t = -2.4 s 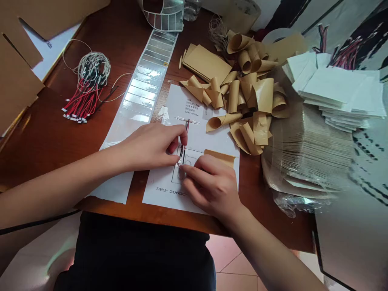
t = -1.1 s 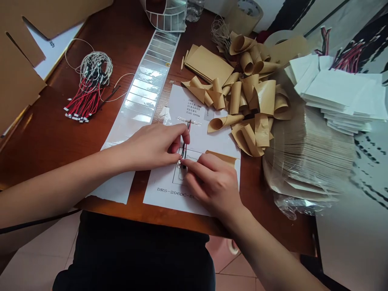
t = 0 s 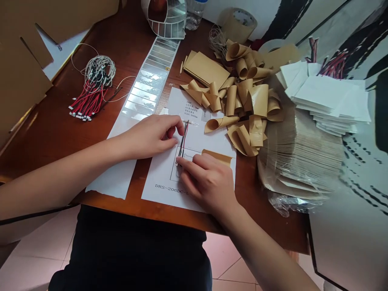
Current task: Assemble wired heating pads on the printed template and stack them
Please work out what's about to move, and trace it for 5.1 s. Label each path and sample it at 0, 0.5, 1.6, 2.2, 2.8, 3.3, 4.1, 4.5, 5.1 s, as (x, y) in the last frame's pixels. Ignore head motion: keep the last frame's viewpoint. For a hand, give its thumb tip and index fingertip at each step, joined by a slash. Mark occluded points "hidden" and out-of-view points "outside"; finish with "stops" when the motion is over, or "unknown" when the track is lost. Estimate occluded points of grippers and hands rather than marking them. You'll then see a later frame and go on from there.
white square adhesive pad: hidden hidden (208, 171) (210, 174) (200, 177) (193, 183) (185, 164) (187, 166) (183, 165)
heating wire with red and black leads: (183, 144) (182, 146) (181, 145) (180, 150) (180, 149) (181, 149) (182, 133) stops
brown backing paper: (217, 157) (208, 173) (279, 60) (283, 54) stops
left hand: (175, 141)/(179, 138) (185, 165)/(188, 146) (193, 166)/(195, 154) (193, 163)/(196, 151) (182, 142)/(193, 137) (176, 159)/(190, 143) (179, 148)/(181, 150) (181, 149)/(183, 149) (178, 149)/(180, 148)
right hand: (183, 167)/(176, 162) (215, 155)/(210, 147) (318, 88)/(337, 67) (222, 154)/(214, 154) (220, 161)/(203, 161) (188, 182)/(183, 170) (183, 181)/(171, 171) (186, 182)/(174, 177) (184, 180)/(169, 176)

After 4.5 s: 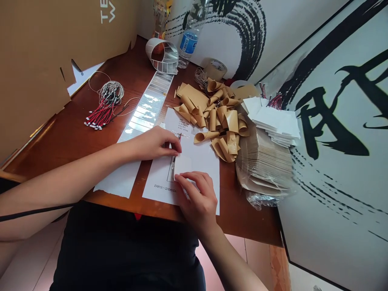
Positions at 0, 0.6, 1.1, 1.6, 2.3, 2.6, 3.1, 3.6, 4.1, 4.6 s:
left hand: (178, 154)/(179, 155) (175, 155)/(176, 155) (174, 155)/(176, 155) (173, 158)/(175, 155) (171, 166)/(177, 156) (173, 175)/(181, 155) (179, 174)/(183, 148) (178, 152)/(178, 143) (177, 164)/(179, 147) (175, 165)/(176, 166)
right hand: (182, 181)/(173, 175) (180, 180)/(168, 176) (175, 181)/(167, 178) (180, 181)/(167, 175) (181, 183)/(169, 180) (188, 185)/(178, 179) (185, 189)/(180, 180) (183, 173)/(182, 161) (183, 175)/(176, 164) (180, 189)/(173, 184)

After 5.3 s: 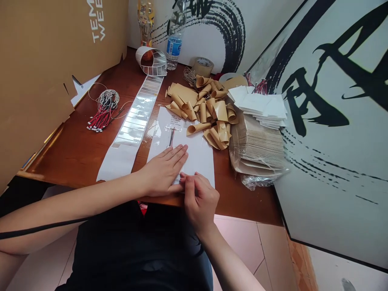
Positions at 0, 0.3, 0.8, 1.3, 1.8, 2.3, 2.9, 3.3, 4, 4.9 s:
left hand: (188, 184)/(187, 155) (181, 194)/(185, 161) (169, 131)/(172, 128) (176, 129)/(174, 130) (172, 128)/(173, 129) (173, 126)/(175, 124) (174, 126)/(176, 124) (173, 124)/(176, 121) (174, 124)/(179, 122) (176, 128)/(174, 129)
right hand: (189, 177)/(179, 181) (186, 176)/(182, 190) (186, 174)/(183, 190) (186, 175)/(180, 185) (185, 175)/(179, 181) (177, 163)/(179, 157) (172, 130)/(172, 134) (169, 125)/(170, 129) (169, 137)/(173, 139) (171, 156)/(174, 149)

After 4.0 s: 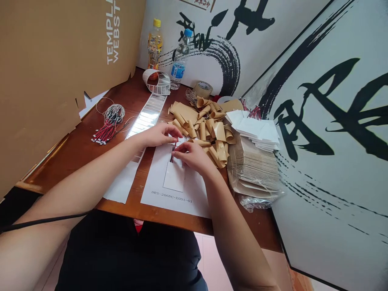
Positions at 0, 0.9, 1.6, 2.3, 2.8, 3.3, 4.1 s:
white square adhesive pad: (175, 177) (174, 177) (174, 177) (174, 177) (175, 180) (176, 189) (200, 204)
heating wire with red and black leads: (173, 154) (174, 151) (176, 150) (178, 153) (194, 170) (200, 210) (218, 225)
left hand: (178, 141)/(182, 139) (179, 145)/(177, 145) (173, 160)/(175, 157) (174, 160)/(176, 157) (175, 161)/(178, 156) (174, 161)/(178, 156) (178, 159)/(179, 156)
right hand: (172, 153)/(175, 155) (173, 172)/(176, 165) (173, 172)/(175, 168) (175, 169)/(174, 169) (178, 172)/(179, 176) (191, 195)/(177, 194) (196, 197)/(193, 200)

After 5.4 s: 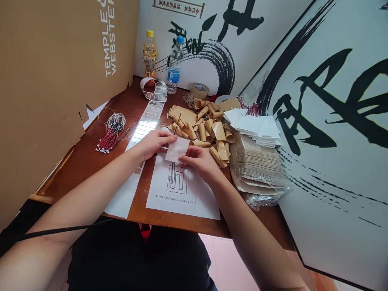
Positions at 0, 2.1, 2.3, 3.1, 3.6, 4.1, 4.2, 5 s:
white square adhesive pad: (177, 150) (281, 110) (266, 123) (262, 121) (252, 121) (251, 120) (251, 120) (258, 119)
left hand: (182, 139)/(175, 141) (178, 137)/(176, 138) (175, 134)/(173, 136) (172, 133)/(172, 135) stops
right hand: (176, 156)/(179, 155) (262, 120)/(267, 131) (259, 124)/(270, 131) (235, 126)/(232, 126) (246, 118)/(245, 121) (248, 118)/(250, 121) (245, 118)/(245, 121) (257, 122)/(256, 123)

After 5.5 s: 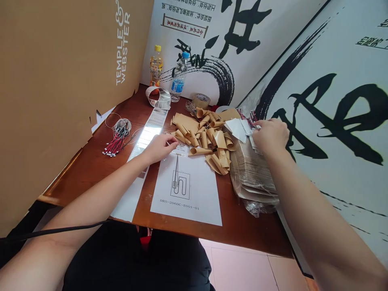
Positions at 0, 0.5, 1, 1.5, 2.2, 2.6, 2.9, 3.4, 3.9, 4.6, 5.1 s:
pale pad sheet with brown backing: hidden hidden (187, 122) (183, 121) (181, 119) (179, 119) (178, 120) (178, 120) (178, 120) (190, 130) (190, 159)
left hand: (178, 144)/(178, 147) (178, 144)/(178, 148) (177, 141)/(176, 147) (169, 142)/(173, 138) (171, 145)/(174, 142) (172, 145)/(174, 143) (172, 145)/(175, 144) (174, 145)/(175, 145) (174, 146)/(175, 146) (170, 122)/(175, 130) (189, 152)/(181, 152)
right hand: (256, 129)/(253, 125) (249, 126)/(255, 124) (249, 114)/(248, 118) (187, 124)/(186, 119) (181, 131)/(184, 124) stops

